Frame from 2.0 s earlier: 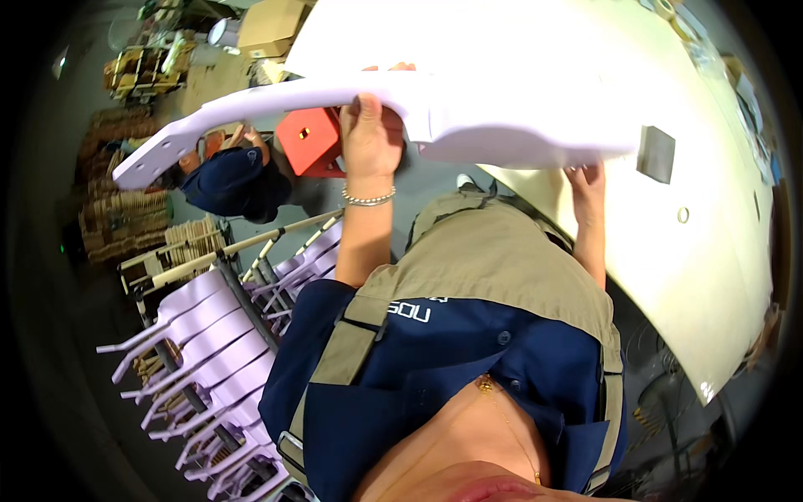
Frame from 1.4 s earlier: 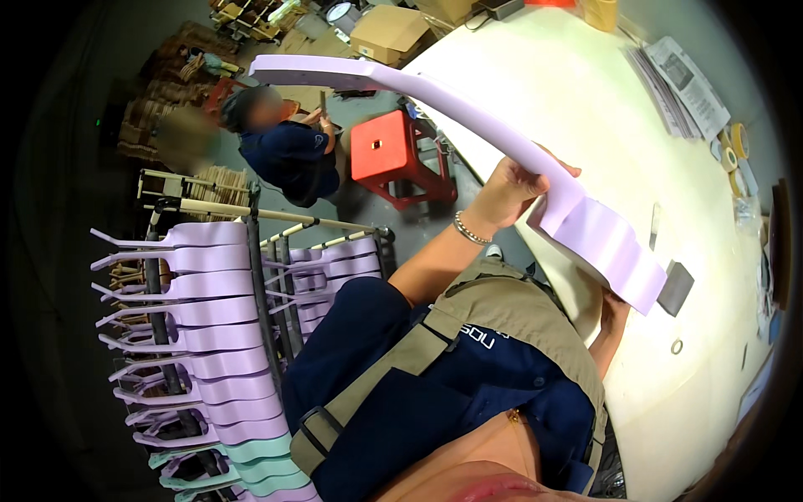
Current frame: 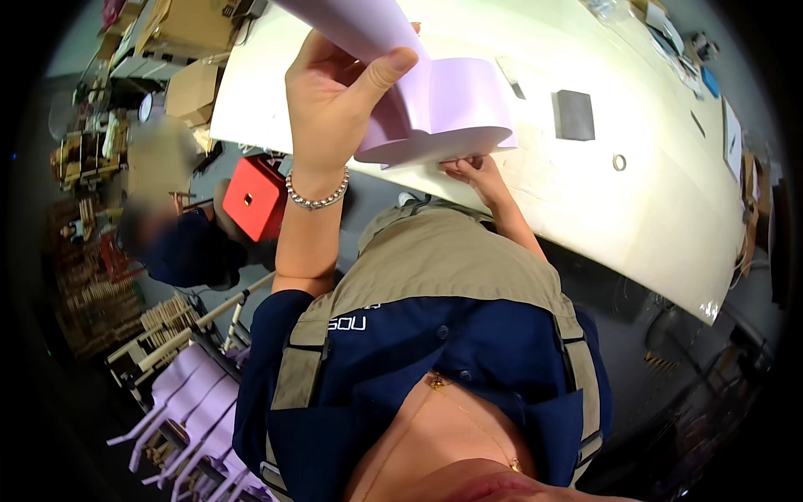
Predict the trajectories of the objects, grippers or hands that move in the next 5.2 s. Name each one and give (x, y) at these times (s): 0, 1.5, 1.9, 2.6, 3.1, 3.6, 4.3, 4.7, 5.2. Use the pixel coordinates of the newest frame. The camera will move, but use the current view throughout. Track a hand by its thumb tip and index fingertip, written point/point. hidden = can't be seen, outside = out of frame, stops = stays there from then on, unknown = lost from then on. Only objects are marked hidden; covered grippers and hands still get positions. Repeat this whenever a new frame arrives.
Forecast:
lavender ukulele: (420, 94) (389, 64) (386, 64) (383, 73) (381, 82) (377, 112) (353, 109) (310, 123) (389, 113)
small thin roll of tape: (619, 162) (497, 68) (469, 56) (472, 22) outside hidden hidden hidden (593, 185)
left hand: (406, 57)/(383, 27) (413, 54)/(402, 25) (426, 58)/(409, 18) (408, 52)/(374, 22) (387, 49)/(349, 25) (365, 90)/(326, 66) (318, 80)/(287, 67) (273, 105)/(275, 96) (305, 105)/(310, 78)
right hand: (457, 163)/(453, 154) (485, 95)/(489, 83) (459, 81)/(468, 67) (493, 23)/(485, 21) (423, 55)/(439, 38) (466, 97)/(454, 106) (526, 125)/(530, 110) (574, 168)/(591, 154) (527, 153)/(523, 125)

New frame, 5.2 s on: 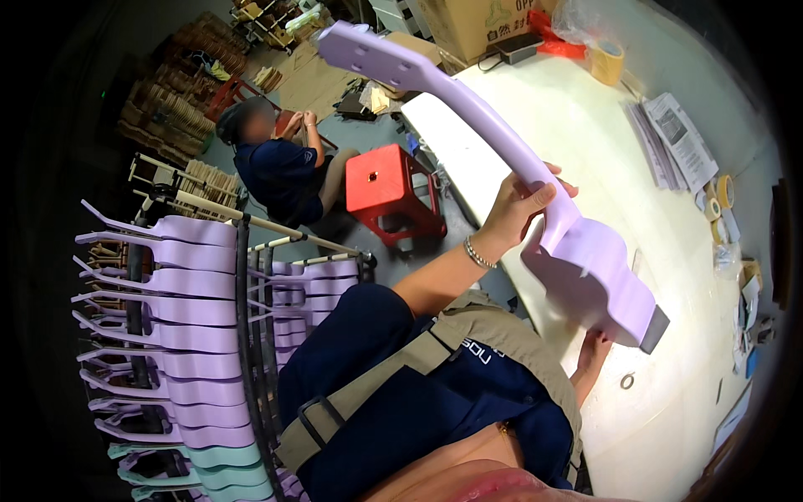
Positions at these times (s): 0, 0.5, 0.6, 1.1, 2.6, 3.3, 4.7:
lavender ukulele: (561, 228) (578, 229) (579, 231) (497, 183) (505, 178) (502, 176) (501, 183)
left hand: (548, 184)/(553, 164) (518, 161)/(544, 144) (523, 166)/(548, 147) (518, 132)/(515, 113) (511, 122)/(517, 115) (512, 124)/(513, 112) (508, 137)/(514, 130)
right hand: (607, 327)/(617, 306) (626, 323)/(616, 298) (625, 322)/(613, 298) (606, 302)/(567, 287) (598, 301)/(570, 280) (596, 306)/(570, 286) (596, 309)/(570, 289)

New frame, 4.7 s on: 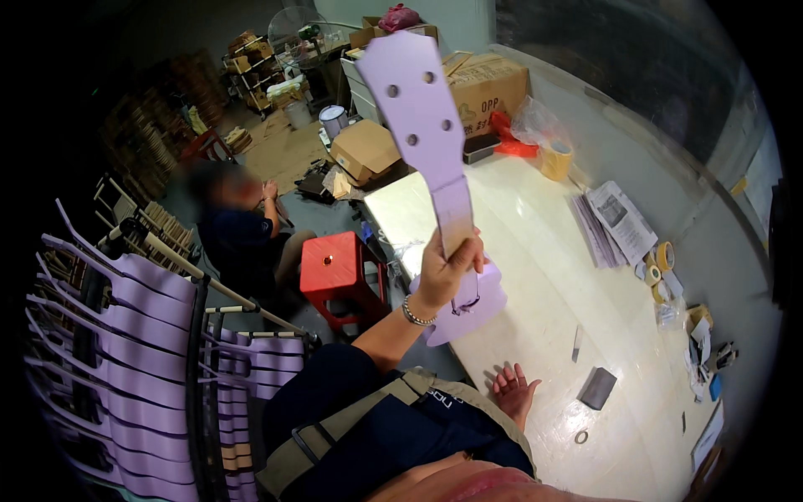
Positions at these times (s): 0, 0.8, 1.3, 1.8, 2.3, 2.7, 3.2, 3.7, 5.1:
lavender ukulele: (462, 276) (444, 263) (464, 185) (427, 211) stops
lavender ukulele: hidden hidden hidden hidden hidden hidden hidden (260, 414) (432, 328)
left hand: (465, 238)/(470, 232) (371, 259)/(395, 261) (423, 201)/(440, 207) (332, 367)/(339, 365) (312, 488)/(318, 488) (244, 394)/(245, 397) (237, 383)/(235, 384) (258, 399)/(247, 398) (372, 288)/(388, 272)
right hand: (542, 379)/(515, 365) (536, 381)/(514, 370) (517, 394)/(500, 382) (462, 385)/(456, 386) (436, 402)/(435, 400) (447, 438)/(448, 437) (436, 475)/(436, 475) (409, 456)/(409, 455) (540, 385)/(526, 372)

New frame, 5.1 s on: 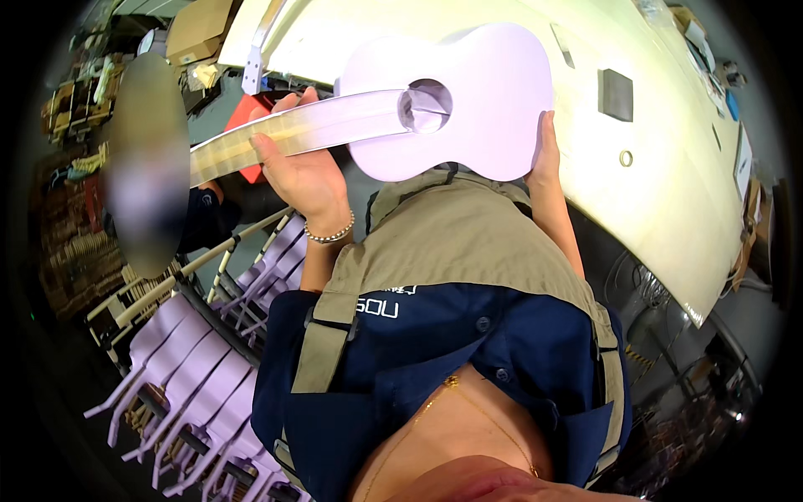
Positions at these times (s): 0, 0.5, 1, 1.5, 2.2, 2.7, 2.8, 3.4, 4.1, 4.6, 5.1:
lavender ukulele: (370, 115) (364, 88) (392, 71) (430, 82) (400, 79) (390, 98) (386, 119) (385, 111) (394, 83) (501, 57) (426, 48)
left hand: (252, 141)/(262, 104) (263, 97)/(277, 76) (281, 68)/(297, 38) (340, 73)/(336, 24) (293, 84)/(278, 35) (281, 115)/(303, 98) (297, 116)/(320, 100) (305, 125)/(323, 108) (324, 53)/(308, 29) (498, 41)/outside (385, 10)/outside
right hand: (552, 112)/(524, 101) (588, 124)/(540, 94) (601, 134)/(551, 106) (564, 138)/(551, 113) (526, 140)/(542, 114) (499, 157)/(541, 90) (487, 174)/(530, 84) (558, 144)/(531, 77) (513, 131)/(569, 77) (513, 135)/(572, 70) (562, 111)/(577, 95)

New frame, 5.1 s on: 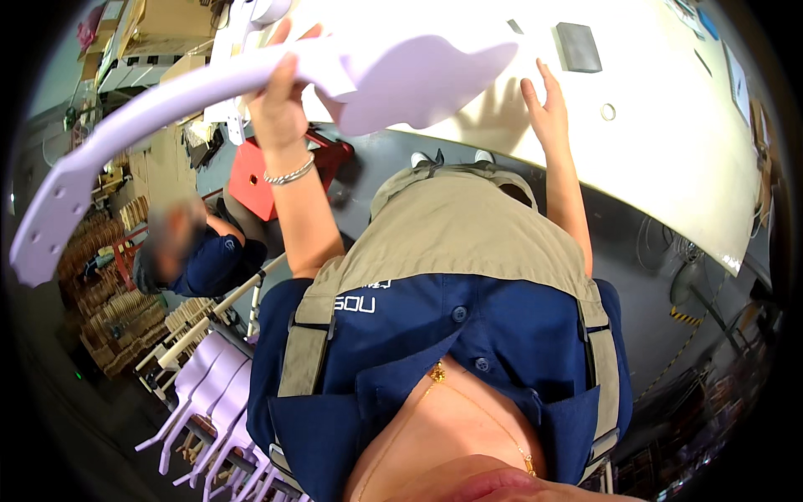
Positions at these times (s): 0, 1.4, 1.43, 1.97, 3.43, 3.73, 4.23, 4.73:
lavender ukulele: (345, 73) (368, 86) (368, 87) (357, 85) (402, 34) (397, 41) (391, 53) (385, 53)
small thin roll of tape: (607, 112) (607, 112) (607, 112) hidden hidden hidden hidden (431, 10)
left hand: (291, 56)/(282, 26) (291, 92)/(306, 52) (294, 88)/(309, 49) (242, 65)/(286, 40) (442, 43)/(431, 31) (435, 30)/(424, 20) (401, 27)/(393, 2) (381, 25)/outside
right hand: (519, 83)/(533, 61) (518, 129)/(524, 106) (520, 132)/(527, 109) (538, 135)/(546, 122) (481, 25)/(486, 22) (504, 3)/(507, 3) (454, 27)/(468, 3) (420, 81)/(422, 68)

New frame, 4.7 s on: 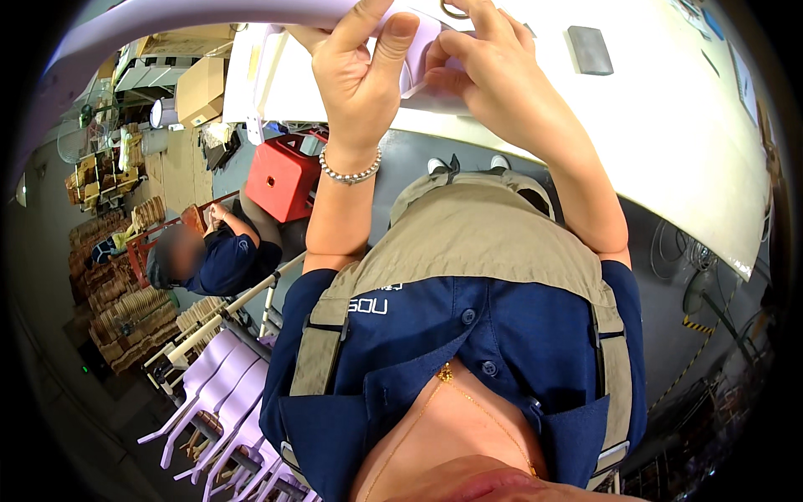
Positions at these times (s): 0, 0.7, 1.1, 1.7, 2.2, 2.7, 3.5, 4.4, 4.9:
lavender ukulele: (412, 48) (383, 56) (362, 75) (432, 65) (443, 68) (413, 73) (266, 121) (285, 102) (259, 75)
small thin roll of tape: (454, 8) (593, 50) (602, 74) (610, 104) (614, 124) stops
left hand: (408, 21)/outside (338, 27)/(210, 51) (274, 84)/(325, 54) (320, 69)/(354, 33) (279, 93)/(306, 35) (298, 76)/(319, 42) (230, 74)/(217, 72) (237, 40)/(220, 42) (187, 155)/(191, 88)
right hand: (443, 76)/(445, 64) (589, 58)/(599, 42) (587, 124)/(604, 103) (571, 129)/(555, 101) (591, 114)/(553, 94) (584, 108)/(539, 98) (549, 98)/(507, 108) (547, 106)/(505, 113) (521, 111)/(494, 115)

